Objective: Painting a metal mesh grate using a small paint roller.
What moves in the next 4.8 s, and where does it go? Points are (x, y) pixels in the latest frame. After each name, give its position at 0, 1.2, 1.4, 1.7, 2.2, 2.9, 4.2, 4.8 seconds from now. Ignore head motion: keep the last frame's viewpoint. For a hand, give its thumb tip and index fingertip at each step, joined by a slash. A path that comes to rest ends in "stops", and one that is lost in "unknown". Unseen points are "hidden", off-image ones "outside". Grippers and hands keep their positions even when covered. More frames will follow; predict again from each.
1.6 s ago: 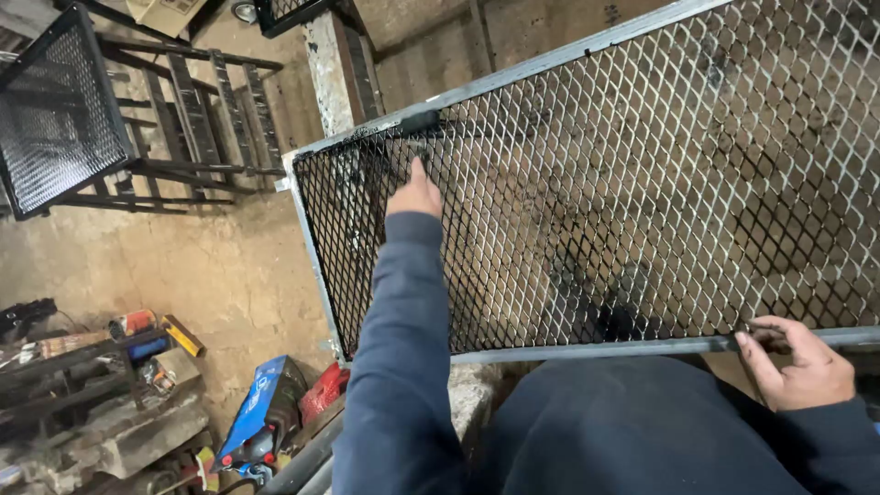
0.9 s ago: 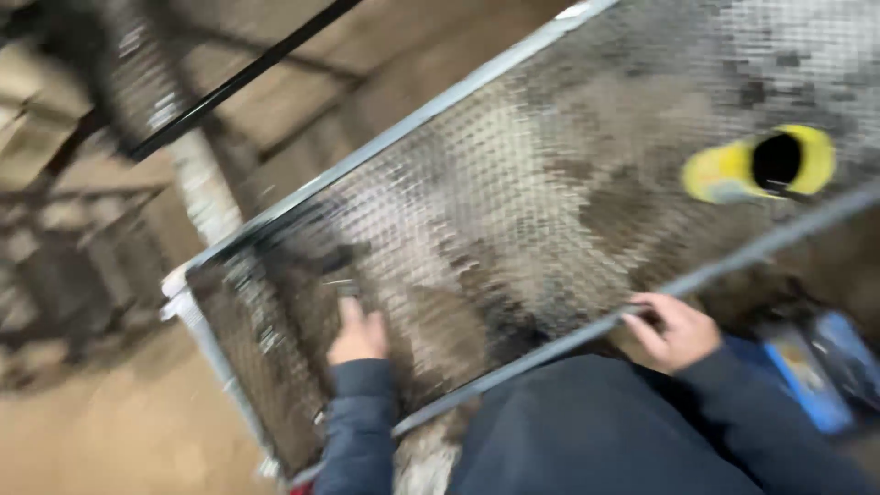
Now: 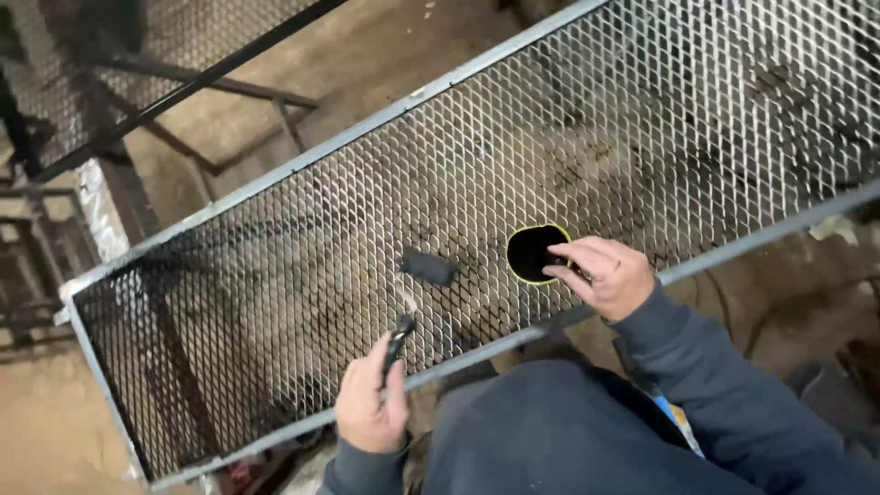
small black paint roller: (410, 300) (520, 272) (522, 274) (523, 273) (526, 273) stops
thin black paintbrush: (555, 260) (589, 266) (590, 268) (590, 270) (591, 270) (592, 269) (594, 269) (587, 273)
left hand: (392, 362)/(379, 333) (502, 310)/(507, 281) (501, 311)/(508, 281) (513, 310)/(513, 280) (503, 309)/(512, 277) (506, 311)/(513, 280) (513, 307)/(514, 278) (506, 304)/(516, 274)
right hand: (551, 269)/(554, 244) (607, 285)/(614, 266) (614, 286)/(623, 268) (614, 288)/(620, 268) (613, 288)/(621, 268) (614, 289)/(621, 269) (624, 287)/(631, 269) (616, 292)/(621, 273)

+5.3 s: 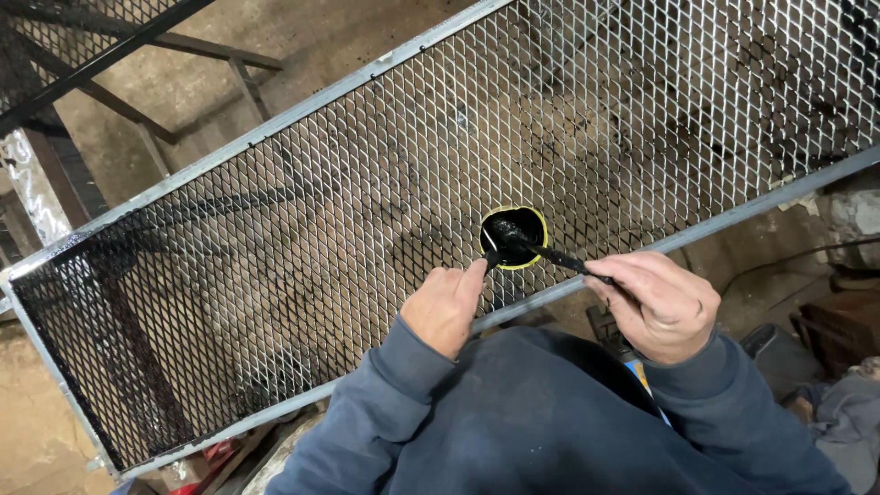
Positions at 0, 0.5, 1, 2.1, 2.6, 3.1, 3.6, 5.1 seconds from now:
small black paint roller: (494, 252) (496, 248) (492, 248) (247, 388) (206, 337) (221, 374) (240, 406) (130, 252)
thin black paintbrush: (555, 256) (559, 259) (568, 267) (435, 422) (503, 305) (529, 261) stops
left hand: (475, 295)/(481, 261) (473, 289)/(484, 256) (472, 291)/(480, 258) (262, 425)/(241, 417) (223, 366)/(205, 355) (240, 404)/(218, 393) (259, 437)/(238, 425) (148, 282)/(134, 270)
right hand: (592, 276)/(598, 259) (582, 277)/(590, 260) (591, 277)/(598, 261) (555, 268)/(558, 258) unknown

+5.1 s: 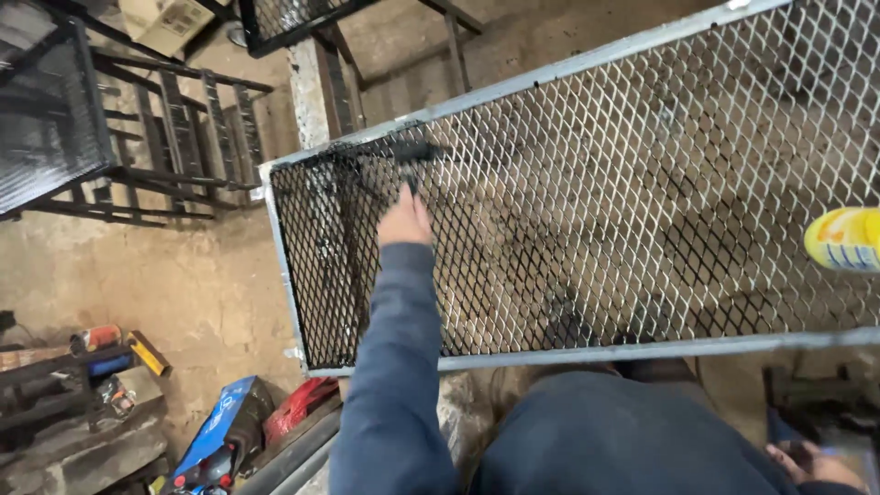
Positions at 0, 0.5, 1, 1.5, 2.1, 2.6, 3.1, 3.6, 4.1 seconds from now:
small black paint roller: (411, 168) (410, 165) (417, 148) (421, 139) (433, 150) (447, 141) (447, 143) (453, 191) (437, 155)
left hand: (418, 198)/(405, 185) (417, 196)/(402, 179) (427, 182)/(415, 165) (430, 176)/(419, 154) (445, 178)/(431, 164) (451, 171)/(437, 158) (454, 170)/(442, 159) (465, 222)/(449, 208) (448, 186)/(434, 172)
right hand: (766, 450)/(783, 445) (752, 432)/(767, 428) (756, 436)/(767, 431) (746, 436)/(766, 439) (754, 424)/(775, 429) (760, 427)/(777, 424) (753, 425)/(762, 430) (756, 423)/(766, 430) (758, 417)/(771, 416)

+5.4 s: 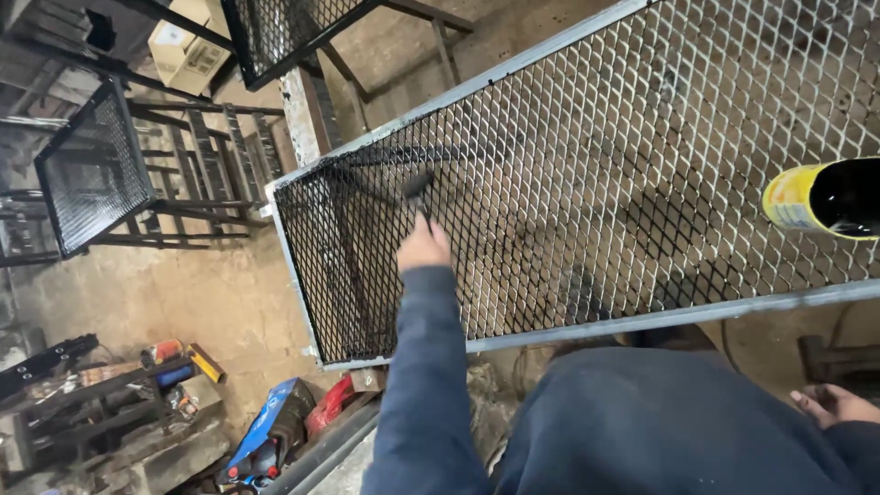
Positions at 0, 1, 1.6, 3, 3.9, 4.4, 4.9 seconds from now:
small black paint roller: (418, 199) (450, 334) (472, 314) (468, 348) (449, 329) (447, 332) (399, 343)
left hand: (434, 222)/(420, 210) (457, 381)/(445, 356) (485, 356)/(470, 333) (477, 386)/(464, 370) (406, 348)/(425, 330) (403, 350)/(423, 334) (357, 365)/(373, 344)
right hand: (791, 390)/(802, 392) (783, 376)/(795, 376) (783, 380)/(800, 377) (795, 376)/(800, 383) (751, 412)/(772, 413) (733, 424)/(757, 430) (741, 417)/(767, 419)

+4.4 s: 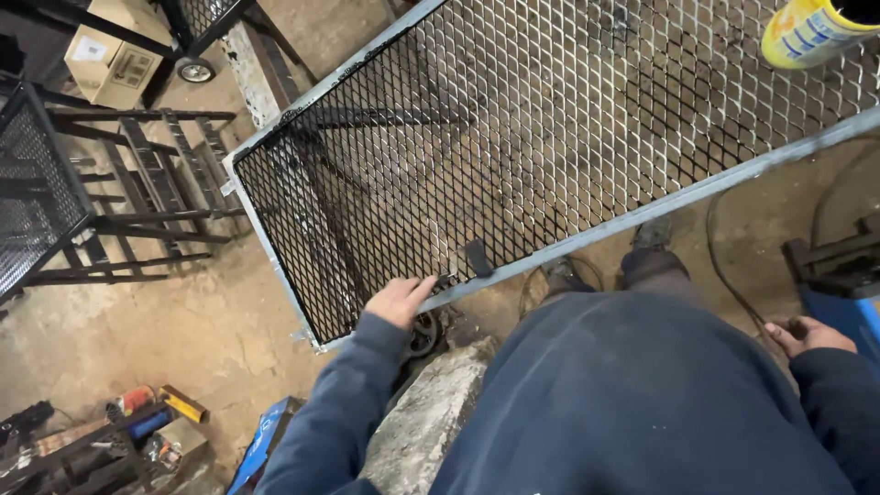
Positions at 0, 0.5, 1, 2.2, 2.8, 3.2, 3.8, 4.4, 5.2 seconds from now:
small black paint roller: (458, 269) (405, 296) (401, 297) (423, 241) (437, 194) (403, 40) (378, 52) (408, 58) (424, 52)
left hand: (412, 299)/(431, 276) (362, 329)/(377, 302) (365, 331)/(377, 305) (439, 270)/(421, 256) (436, 239)/(426, 214) (418, 76)/(401, 60) (399, 84)/(381, 72) (427, 86)/(407, 74) (437, 82)/(419, 67)
right hand: (764, 325)/(789, 328) (771, 317)/(796, 315) (762, 305)/(782, 302) (761, 298)/(780, 295) (766, 309)/(792, 310) (780, 323)/(804, 324) (805, 292)/(828, 295) (797, 303)/(822, 303) (799, 301)/(815, 301)

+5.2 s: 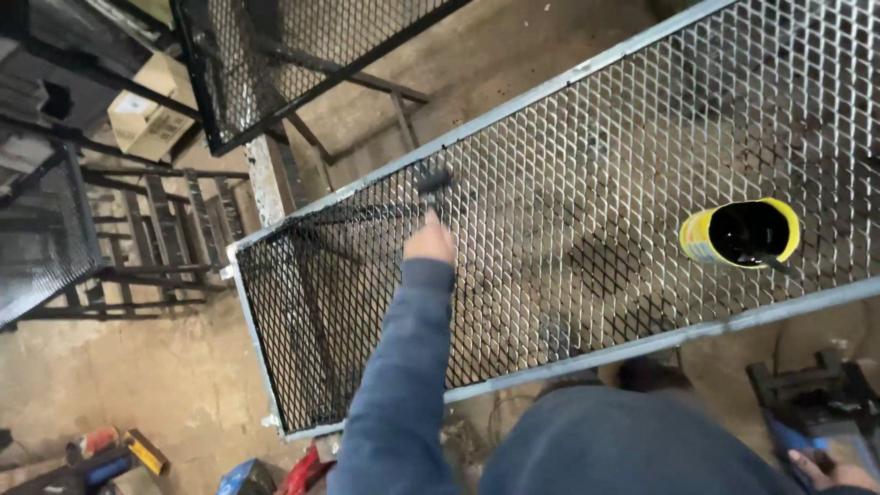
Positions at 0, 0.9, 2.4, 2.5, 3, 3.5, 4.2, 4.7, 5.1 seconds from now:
small black paint roller: (430, 197) (443, 219) (484, 385) (472, 357) (471, 386) (446, 349) (410, 276) (442, 317) (415, 239)
left hand: (439, 225)/(425, 207) (458, 249)/(441, 237) (500, 429)/(479, 403) (490, 400)/(468, 377) (487, 434)/(467, 407) (469, 387)/(446, 366) (431, 312)/(413, 296) (456, 359)/(435, 333) (435, 276)/(413, 254)
right hand: (777, 449)/(793, 448) (788, 437)/(804, 430) (782, 417)/(796, 416) (783, 414)/(796, 414) (781, 410)/(791, 410) (782, 412)/(794, 408) (787, 418)/(799, 414) (781, 422)/(792, 420) (785, 433)/(799, 430)

